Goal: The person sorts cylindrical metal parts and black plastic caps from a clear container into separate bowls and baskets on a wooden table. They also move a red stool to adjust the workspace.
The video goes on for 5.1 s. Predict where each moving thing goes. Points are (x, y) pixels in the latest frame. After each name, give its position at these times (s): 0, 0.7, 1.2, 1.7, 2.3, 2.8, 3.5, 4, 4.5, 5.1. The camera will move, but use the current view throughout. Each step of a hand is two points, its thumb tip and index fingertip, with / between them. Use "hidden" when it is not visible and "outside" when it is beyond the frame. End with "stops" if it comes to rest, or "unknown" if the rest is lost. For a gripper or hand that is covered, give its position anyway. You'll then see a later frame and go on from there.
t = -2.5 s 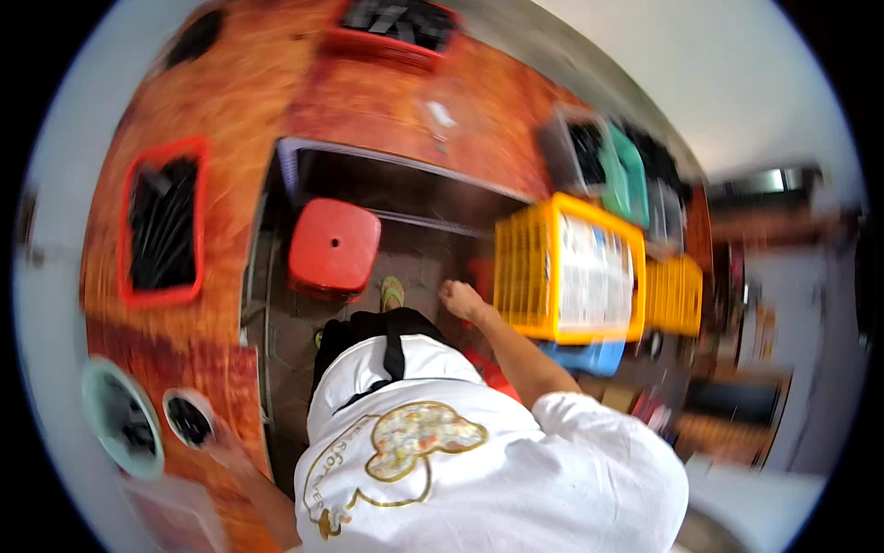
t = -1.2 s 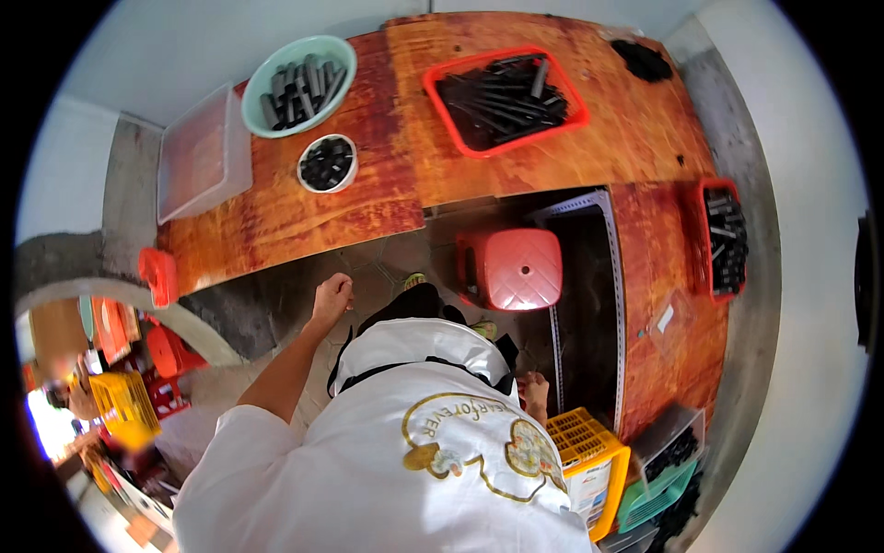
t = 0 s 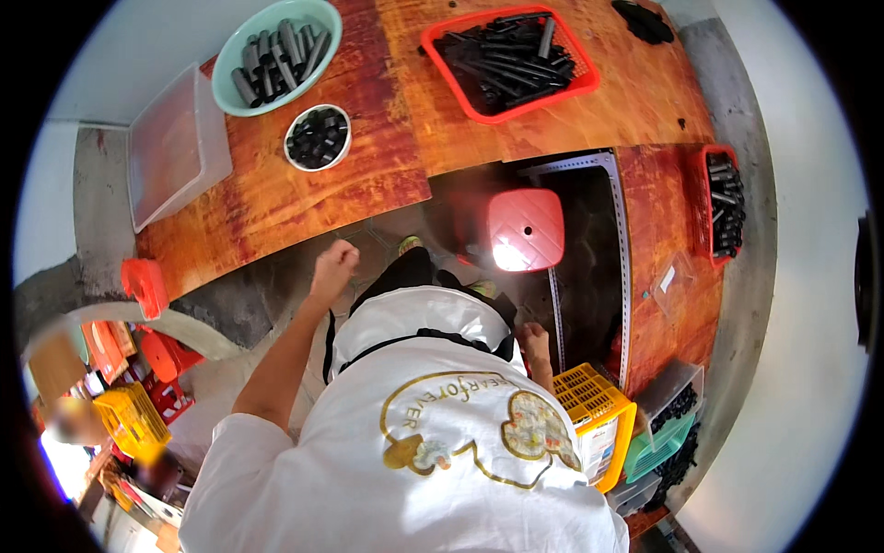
left hand: (352, 249)/(351, 251) (303, 161)/(303, 156) (304, 157)/(306, 153) (324, 155)/(314, 134) (322, 151)/(316, 133) (317, 145)/(310, 137) (289, 143)/(311, 143) (296, 144)/(305, 144) (316, 133)/(305, 114) (440, 262)/(443, 252)
right hand: (524, 326)/(520, 326) (520, 343)/(515, 345) (516, 342)/(511, 343) (524, 334)/(519, 334) (516, 347)/(512, 350) (522, 334)/(516, 334) (522, 332)/(516, 332) (519, 335)/(514, 336) (508, 339)/(503, 341) (485, 353)/(481, 352)

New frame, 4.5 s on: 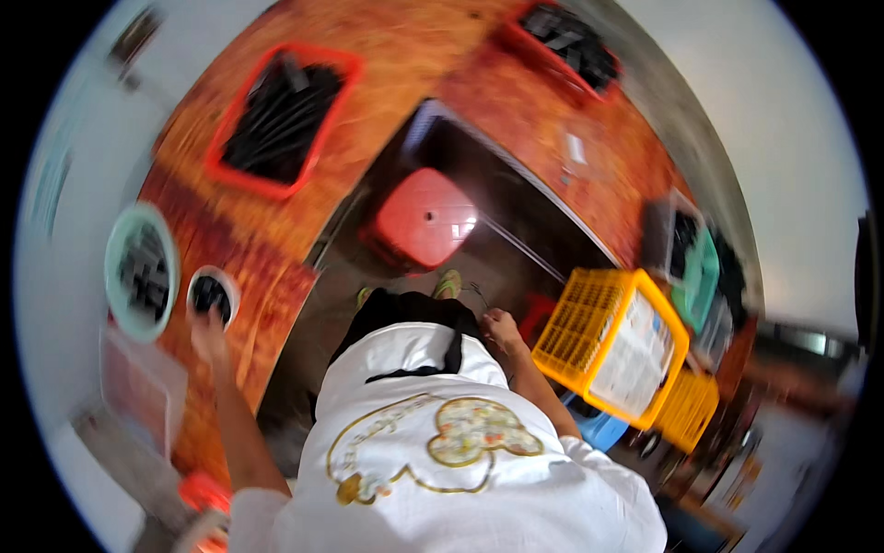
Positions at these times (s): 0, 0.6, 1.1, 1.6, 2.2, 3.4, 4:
left hand: (210, 302)/(194, 294) (369, 314)/(367, 304) (513, 291)/(523, 278) (793, 405)/(778, 448) (781, 416)/(763, 440) (473, 384)/(472, 372) (437, 386)/(431, 373)
right hand: (487, 317)/(485, 321) (481, 341)/(479, 341) (500, 329)/(498, 328) (514, 355)/(510, 356) (512, 357)/(506, 358) (401, 414)/(396, 412) (441, 440)/(433, 441)

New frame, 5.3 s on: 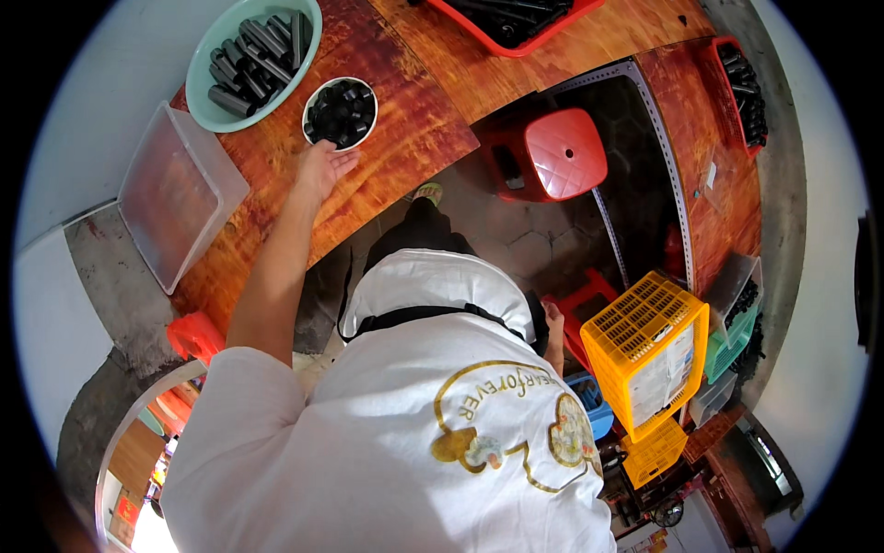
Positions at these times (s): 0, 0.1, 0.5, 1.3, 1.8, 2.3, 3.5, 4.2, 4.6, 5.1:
small white bowl of black caps: (340, 113) (341, 111) (377, 121) (699, 310) (735, 287) (732, 267) hidden hidden hidden hidden
left hand: (334, 145)/(336, 137) (335, 147)/(336, 134) (338, 158)/(337, 137) (611, 220)/(616, 207) (692, 227)/(691, 224) (698, 233)/(696, 226) (591, 292)/(592, 285) (501, 372)/(499, 365) (485, 407)/(483, 403) (478, 429)/(477, 421)
right hand: (542, 301)/(536, 303) (543, 306)/(537, 308) (537, 311)/(531, 314) (489, 369)/(479, 371) (486, 365)/(480, 358) (521, 347)/(512, 341) (414, 290)/(410, 279) (366, 263)/(364, 251) (336, 372)/(337, 363) (337, 391)/(335, 382)

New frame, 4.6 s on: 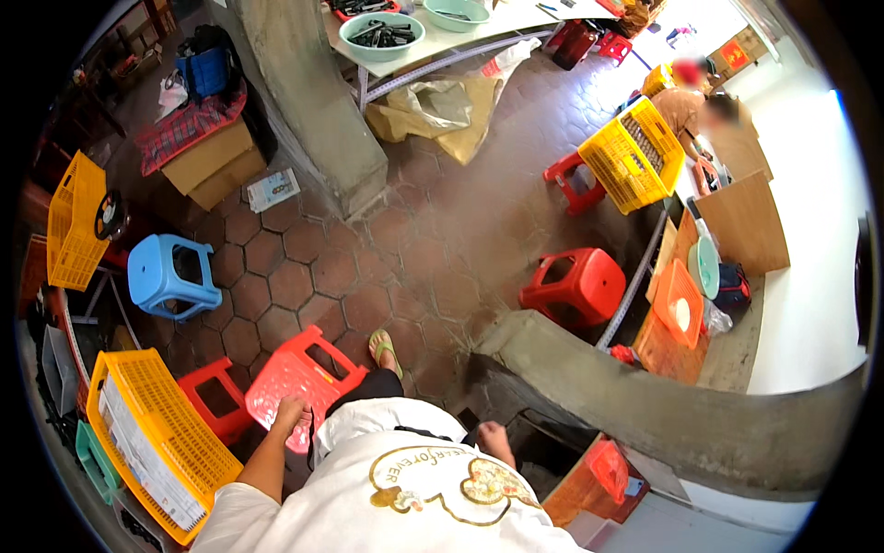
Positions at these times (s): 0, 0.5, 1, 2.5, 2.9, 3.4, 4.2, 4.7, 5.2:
black plastic cap: hidden hidden hidden hidden hidden hidden (396, 349) (377, 391) (342, 470)
left hand: (303, 402)/(307, 406) (298, 369)/(303, 375) (337, 413)/(329, 412) (311, 448)/(301, 443) (301, 396)/(281, 392) (299, 399)/(278, 396) (314, 395)/(287, 392) (392, 399)/(374, 390) (348, 469)/(340, 467)
right hand: (480, 424)/(479, 427) (481, 394)/(481, 399) (488, 338)/(489, 340) (424, 385)/(426, 385) (403, 393)/(408, 390) (401, 381)/(412, 385) (391, 357)/(392, 351) (384, 394)/(372, 384) (344, 442)/(337, 434)

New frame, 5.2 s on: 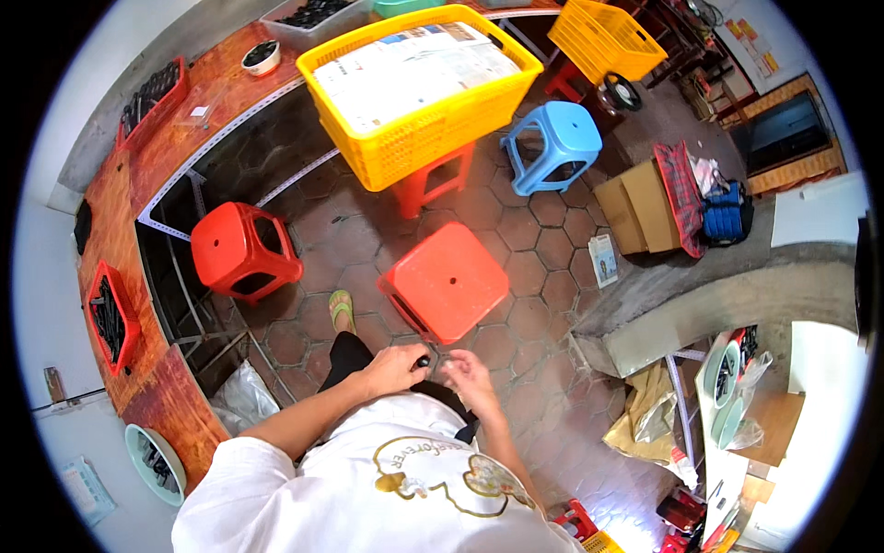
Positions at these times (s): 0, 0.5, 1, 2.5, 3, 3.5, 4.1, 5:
black plastic cap: (421, 361) (291, 249) (238, 201) (252, 62) hidden hidden hidden hidden
left hand: (426, 371)/(424, 358) (300, 252)/(299, 249) (246, 195)/(246, 198) (258, 64)/(252, 60) (287, 171)/(288, 172) (289, 193)/(281, 190) (384, 242)/(381, 240) (456, 367)/(451, 362)
right hand: (449, 366)/(451, 355) (439, 354)/(442, 356) (436, 384)/(432, 392) (360, 277)/(358, 283) (345, 293)/(347, 297) (334, 360)/(332, 364) (325, 383)/(324, 387) (333, 449)/(329, 447)

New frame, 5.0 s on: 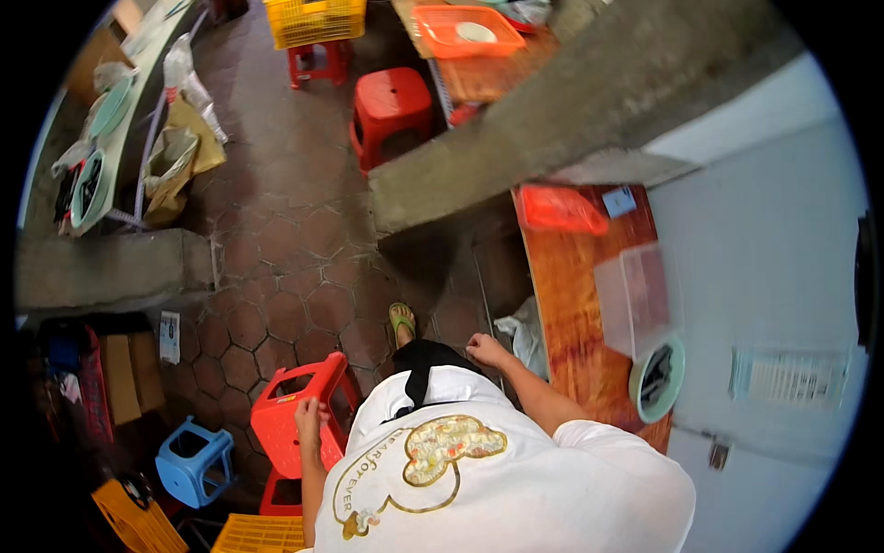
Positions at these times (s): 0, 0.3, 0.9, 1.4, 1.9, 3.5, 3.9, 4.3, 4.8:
left hand: (312, 398)/(315, 400) (315, 388)/(320, 392) (257, 370)/(261, 373) (235, 377)/(239, 381) (196, 257)/(199, 261) (216, 156)/(215, 162) (213, 154)/(213, 159) (211, 151)/(210, 156) (219, 151)/(218, 156)
right hand: (467, 349)/(471, 347) (454, 314)/(457, 313) (385, 263)/(392, 260) (329, 236)/(336, 233) (330, 183)/(337, 184) (280, 252)/(285, 262) (278, 254)/(282, 262) (274, 260)/(278, 268) (269, 260)/(273, 269)

